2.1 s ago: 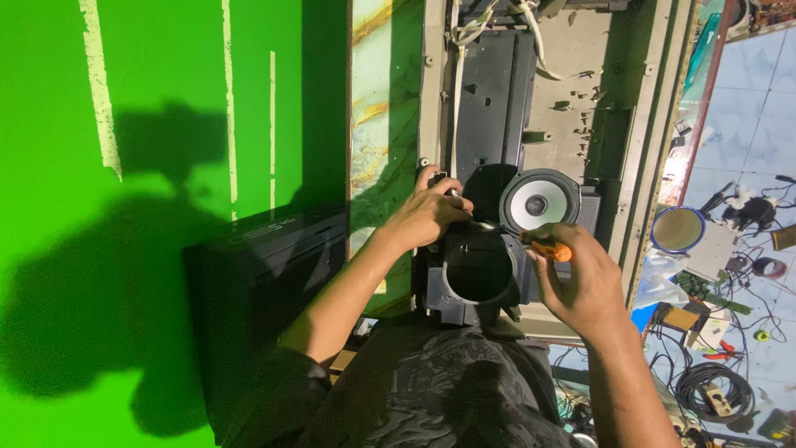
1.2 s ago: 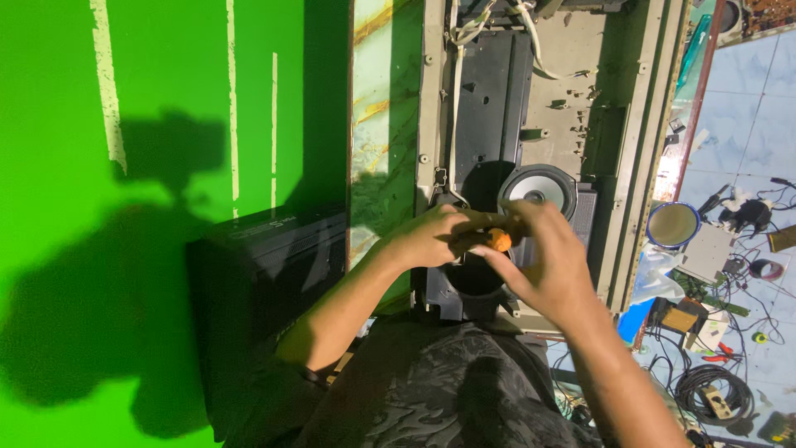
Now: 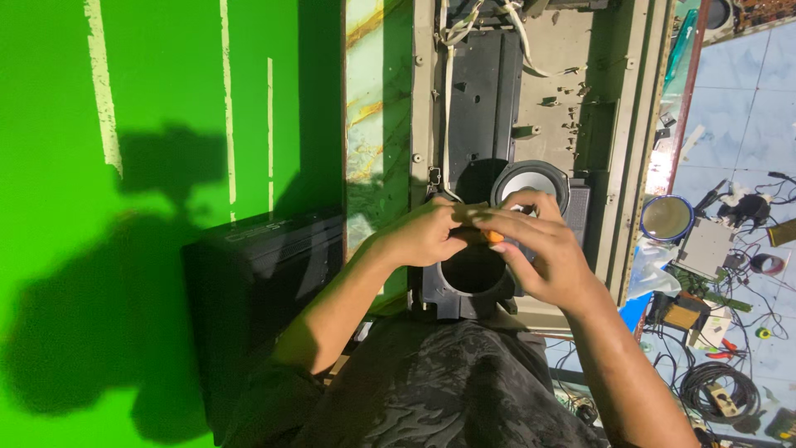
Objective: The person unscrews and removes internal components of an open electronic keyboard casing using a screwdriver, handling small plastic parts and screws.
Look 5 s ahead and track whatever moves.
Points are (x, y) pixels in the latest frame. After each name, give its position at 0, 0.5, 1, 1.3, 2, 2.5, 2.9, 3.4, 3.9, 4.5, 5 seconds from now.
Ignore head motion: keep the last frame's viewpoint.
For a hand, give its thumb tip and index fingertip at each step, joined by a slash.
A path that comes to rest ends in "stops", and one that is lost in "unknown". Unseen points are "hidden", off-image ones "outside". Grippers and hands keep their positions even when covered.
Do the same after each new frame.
orange and black screwdriver: (491, 235) (492, 226) (500, 223) (501, 223) (505, 225) (515, 222) (522, 228) (500, 215) (511, 223) (517, 204) (538, 220)
left hand: (468, 244)/(488, 228) (486, 233)/(497, 212) (480, 225)/(498, 213) (485, 225)/(490, 207) (483, 228)/(505, 218) (488, 230)/(514, 212) (520, 234)/(522, 201) (498, 226)/(502, 205) (491, 219)/(500, 197) (490, 225)/(515, 198) (464, 198)/(491, 173)
right hand: (495, 246)/(482, 218) (495, 239)/(506, 212) (493, 224)/(510, 205) (498, 234)/(506, 202) (512, 233)/(518, 214) (512, 234)/(518, 186) (518, 220)/(537, 207) (494, 223)/(518, 200) (504, 227)/(510, 191) (522, 220)/(531, 182) (539, 225)/(547, 209)

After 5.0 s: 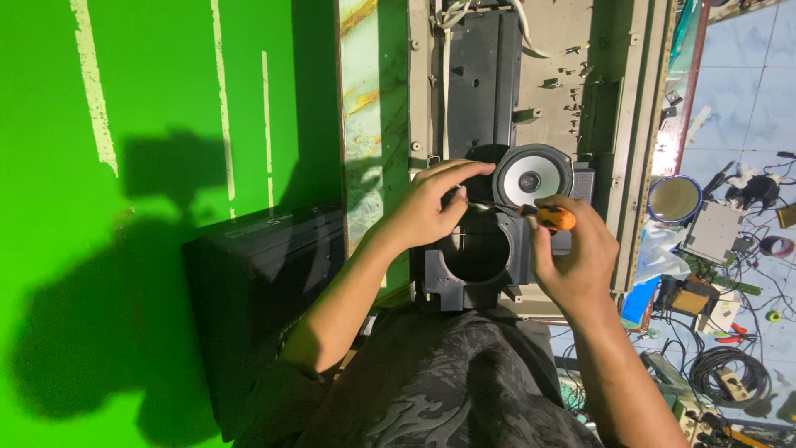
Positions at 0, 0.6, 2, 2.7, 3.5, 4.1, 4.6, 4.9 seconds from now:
orange and black screwdriver: (537, 214) (577, 227) (726, 244) (688, 237) (612, 230) (565, 232) (555, 233) (547, 236)
round speaker with silver cone: (531, 179) (531, 179) (531, 179) (511, 185) (467, 167) (456, 173) stops
left hand: (463, 194)/(489, 167) (467, 205)/(470, 173) (576, 140)/(578, 116) (513, 206)/(511, 142) (486, 169)/(466, 113) (472, 235)/(467, 214) (476, 236)/(469, 217) (481, 235)/(477, 211)
right hand: (539, 219)/(546, 203) (598, 232)/(600, 223) (750, 255)/(751, 245) (713, 248)/(715, 236) (631, 236)/(638, 224) (571, 240)/(580, 227) (566, 245)/(573, 229) (550, 250)/(555, 227)

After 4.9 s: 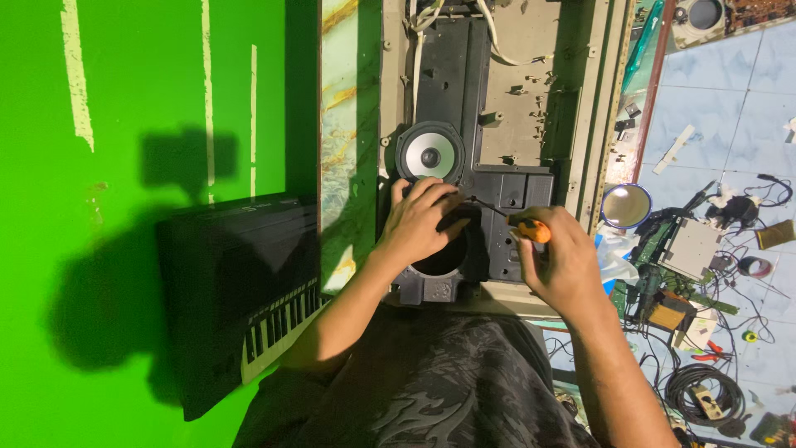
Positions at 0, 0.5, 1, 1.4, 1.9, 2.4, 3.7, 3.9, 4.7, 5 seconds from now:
orange and black screwdriver: (520, 224) (491, 222) (488, 213) (487, 220) (486, 211) (490, 228) (498, 219) stops
left hand: (462, 225)/(459, 202) (468, 227)/(483, 209) (469, 228)/(471, 221) (465, 217)/(459, 218) (481, 215)/(487, 199) (478, 228)/(485, 220) (487, 224)/(487, 202) (481, 237)/(517, 189) (492, 227)/(497, 200) (485, 223)/(491, 209)
right hand: (523, 238)/(526, 216) (485, 235)/(493, 211) (497, 221)/(493, 198) (479, 224)/(483, 192) (478, 218)/(498, 207) (500, 242)/(489, 215) (492, 229)/(498, 193) (496, 233)/(488, 206) (491, 227)/(493, 205) (491, 242)/(494, 221)

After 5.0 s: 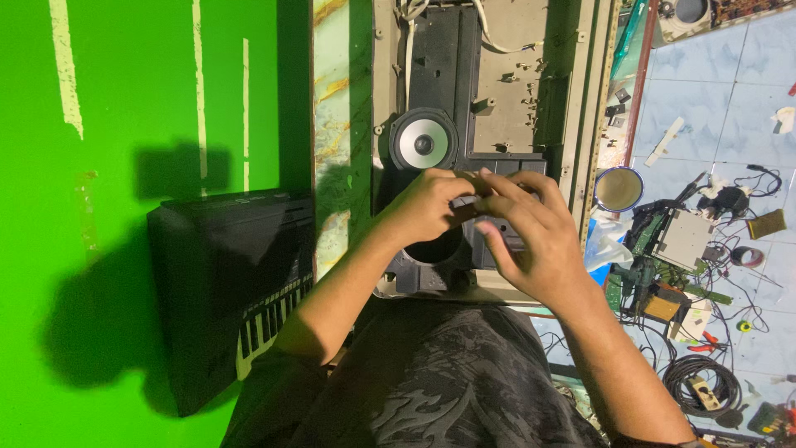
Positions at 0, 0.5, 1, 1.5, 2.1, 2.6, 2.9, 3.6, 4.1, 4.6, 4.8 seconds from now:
orange and black screwdriver: (490, 202) (498, 196) (492, 212) (491, 202) (497, 206) (494, 196) (504, 187) (501, 199) (503, 202) (505, 198) (494, 193)
left hand: (480, 210)/(486, 196) (496, 207)/(499, 189) (488, 221)/(493, 198) (484, 207)/(486, 182) (494, 211)/(498, 181) (494, 204)/(492, 180) (486, 201)/(500, 180) (498, 209)/(504, 191) (502, 211)/(500, 182) (499, 209)/(502, 180) (494, 203)/(496, 189)
right hand: (485, 225)/(488, 201) (494, 198)/(518, 169) (485, 219)/(496, 190) (490, 225)/(492, 188) (502, 211)/(496, 173) (488, 219)/(502, 176) (509, 212)/(514, 171) (501, 208)/(506, 167) (487, 207)/(510, 178) (499, 204)/(528, 160) (514, 225)/(503, 175)

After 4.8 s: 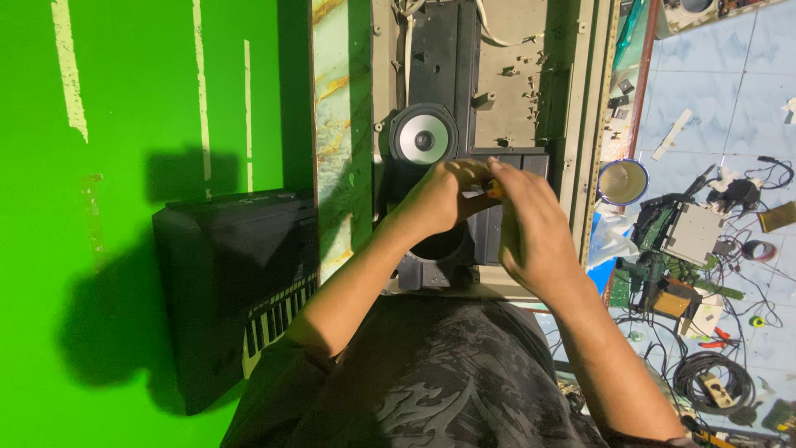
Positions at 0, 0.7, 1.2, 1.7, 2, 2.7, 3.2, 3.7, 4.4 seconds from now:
orange and black screwdriver: (493, 190) (505, 190) (524, 185) (516, 187) (516, 190) (515, 192) (517, 190) (502, 191) (494, 188)
left hand: (493, 200)/(495, 186) (505, 202)/(499, 167) (453, 195)/(478, 158) (466, 195)/(480, 173) (482, 200)/(497, 174) (493, 197)/(510, 181) (492, 194)/(509, 182) (490, 193)/(497, 186) (489, 198)/(499, 179)
right hand: (512, 222)/(499, 172) (497, 193)/(513, 166) (542, 190)/(555, 167) (528, 192)/(540, 171) (522, 197)/(536, 174) (517, 197)/(530, 174) (515, 197)/(530, 172) (506, 199)/(511, 168) (497, 204)/(508, 154)

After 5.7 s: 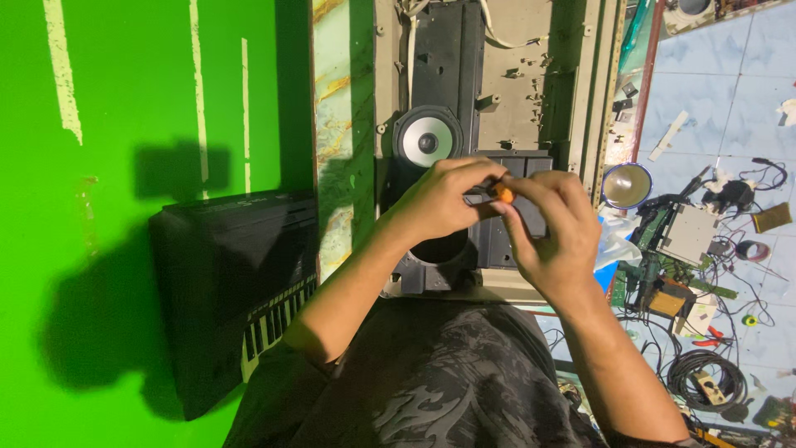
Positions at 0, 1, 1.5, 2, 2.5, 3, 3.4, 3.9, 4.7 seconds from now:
orange and black screwdriver: (500, 192) (492, 202) (501, 199) (500, 195) (509, 193) (559, 210) (624, 285) (680, 368) (658, 329)
left hand: (502, 207)/(503, 180) (485, 206)/(499, 203) (498, 208)/(493, 181) (498, 206)/(506, 188) (498, 207)/(510, 185) (477, 210)/(502, 167) (462, 235)/(480, 197) (478, 249)/(480, 234) (519, 190)/(519, 182)
right hand: (496, 202)/(510, 173) (494, 208)/(503, 190) (491, 208)/(509, 177) (496, 202)/(507, 179) (502, 199)/(517, 174) (591, 217)/(606, 197) (695, 304)/(722, 280) (773, 425)/(789, 394) (708, 369)/(728, 357)

